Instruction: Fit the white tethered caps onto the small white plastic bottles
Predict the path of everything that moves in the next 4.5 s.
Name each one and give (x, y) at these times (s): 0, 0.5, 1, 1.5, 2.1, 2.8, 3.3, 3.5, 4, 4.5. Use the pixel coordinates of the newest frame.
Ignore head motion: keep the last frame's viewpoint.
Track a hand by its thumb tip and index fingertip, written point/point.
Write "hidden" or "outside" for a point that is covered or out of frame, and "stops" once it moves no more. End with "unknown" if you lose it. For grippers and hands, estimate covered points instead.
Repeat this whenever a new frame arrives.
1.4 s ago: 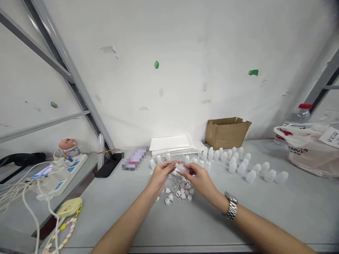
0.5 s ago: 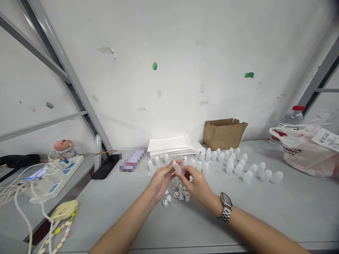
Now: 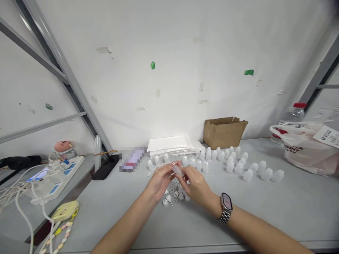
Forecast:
right hand: (179, 175)/(177, 172) (180, 175)/(176, 170) (182, 172)/(175, 167) (176, 171)/(178, 179) (180, 174)/(177, 173) (178, 169)/(181, 178) (177, 169)/(180, 176) (181, 167)/(177, 175) (174, 172)/(176, 180) (176, 172)/(179, 181)

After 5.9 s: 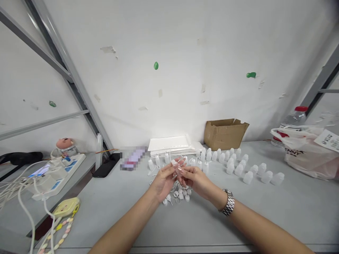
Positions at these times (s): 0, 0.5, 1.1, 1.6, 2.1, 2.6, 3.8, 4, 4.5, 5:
small white plastic bottle: (177, 167) (179, 170) (178, 170) (191, 151) (186, 156) (178, 167) (180, 165) (178, 168) stops
white tethered cap: hidden hidden hidden hidden (171, 168) (169, 158) (169, 164) (171, 163) stops
left hand: (177, 165)/(180, 158) (176, 163)/(180, 160) (175, 162)/(182, 162) (172, 173)/(177, 170) (170, 169)/(174, 167) (170, 159)/(169, 153) (168, 161)/(169, 160) (170, 162)/(171, 160) (172, 163)/(174, 162) (175, 164)/(177, 162)
right hand: (180, 169)/(181, 180) (179, 170)/(181, 180) (179, 171)/(179, 182) (194, 154)/(188, 158) (189, 159)/(184, 165) (177, 169)/(179, 175) (179, 169)/(182, 172) (178, 174)/(181, 176) (182, 174)/(181, 177) (181, 167)/(180, 179)

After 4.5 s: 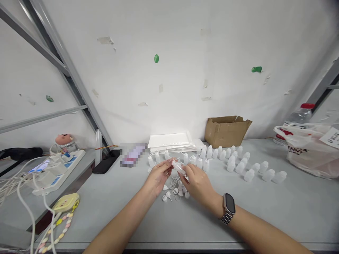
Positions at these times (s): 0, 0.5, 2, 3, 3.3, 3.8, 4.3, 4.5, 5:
right hand: (182, 172)/(181, 175) (181, 164)/(180, 176) (179, 165)/(179, 173) (177, 168)/(181, 177) (181, 162)/(179, 177) (181, 162)/(180, 176) (182, 164)/(180, 174) stops

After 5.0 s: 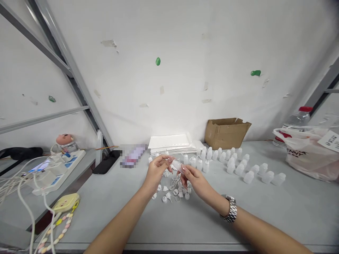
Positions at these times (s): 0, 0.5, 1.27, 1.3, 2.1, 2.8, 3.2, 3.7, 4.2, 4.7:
white tethered cap: (168, 162) (171, 161) (172, 162) (172, 162) (171, 163) (173, 161) (177, 166) (174, 165) stops
left hand: (173, 159)/(174, 159) (175, 160)/(175, 159) (175, 163)/(174, 162) (175, 163)/(174, 163) (174, 161)/(177, 162) (176, 162)/(178, 161) (176, 161)/(180, 162) (165, 157)/(170, 150) (168, 158)/(175, 152) (169, 158)/(175, 152)
right hand: (181, 166)/(180, 177) (183, 171)/(180, 169) (183, 174)/(180, 171) (183, 175)/(180, 172) (181, 165)/(181, 179) (179, 168)/(180, 168) (183, 167)/(183, 178) (179, 168)/(180, 170) (179, 170)/(178, 171) (179, 171)/(178, 172)

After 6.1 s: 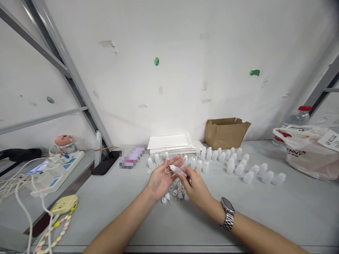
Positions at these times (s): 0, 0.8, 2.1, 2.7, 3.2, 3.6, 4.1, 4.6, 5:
small white plastic bottle: (179, 171) (180, 171) (190, 177) (216, 172) stops
white tethered cap: (173, 168) (173, 168) (185, 174) (214, 168) stops
small white plastic bottle: (248, 177) (248, 177) (248, 177) (248, 177) (251, 178) (251, 178) (184, 157) (177, 170) (174, 176)
white tethered cap: hidden hidden hidden hidden hidden (176, 177) (165, 161) (162, 162) (167, 167)
left hand: (168, 158)/(179, 157) (172, 159)/(182, 162) (161, 152)/(169, 154) (161, 154)/(165, 153) (172, 163)/(173, 163) (180, 179)/(179, 180) (169, 161)/(170, 158) (166, 156)/(166, 156) (174, 161)/(174, 163)
right hand: (179, 173)/(177, 174) (179, 173)/(177, 174) (191, 180)/(190, 175) (211, 175)/(213, 171) (245, 173)/(254, 172) (240, 175)/(245, 178) (184, 156)/(181, 154) (175, 174)/(176, 175) (173, 179)/(173, 180)

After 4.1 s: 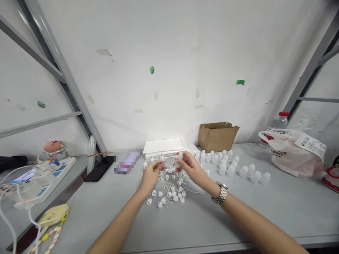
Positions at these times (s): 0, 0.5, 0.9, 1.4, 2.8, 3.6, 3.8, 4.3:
small white plastic bottle: (179, 160) (172, 174) (170, 179) (175, 172) stops
white tethered cap: (161, 165) (158, 166) (163, 171) (167, 170) stops
left hand: (164, 165)/(165, 162) (162, 160)/(162, 160) (169, 165)/(169, 167) (170, 165)/(173, 166) (171, 165)/(175, 166) (169, 163)/(178, 172) (170, 164)/(174, 164) (172, 165)/(179, 167)
right hand: (179, 160)/(176, 158) (171, 178)/(172, 179) (168, 182)/(168, 183) (174, 176)/(175, 176) (171, 175)/(176, 182) (175, 174)/(175, 182) (174, 173)/(174, 180) (177, 171)/(174, 177)

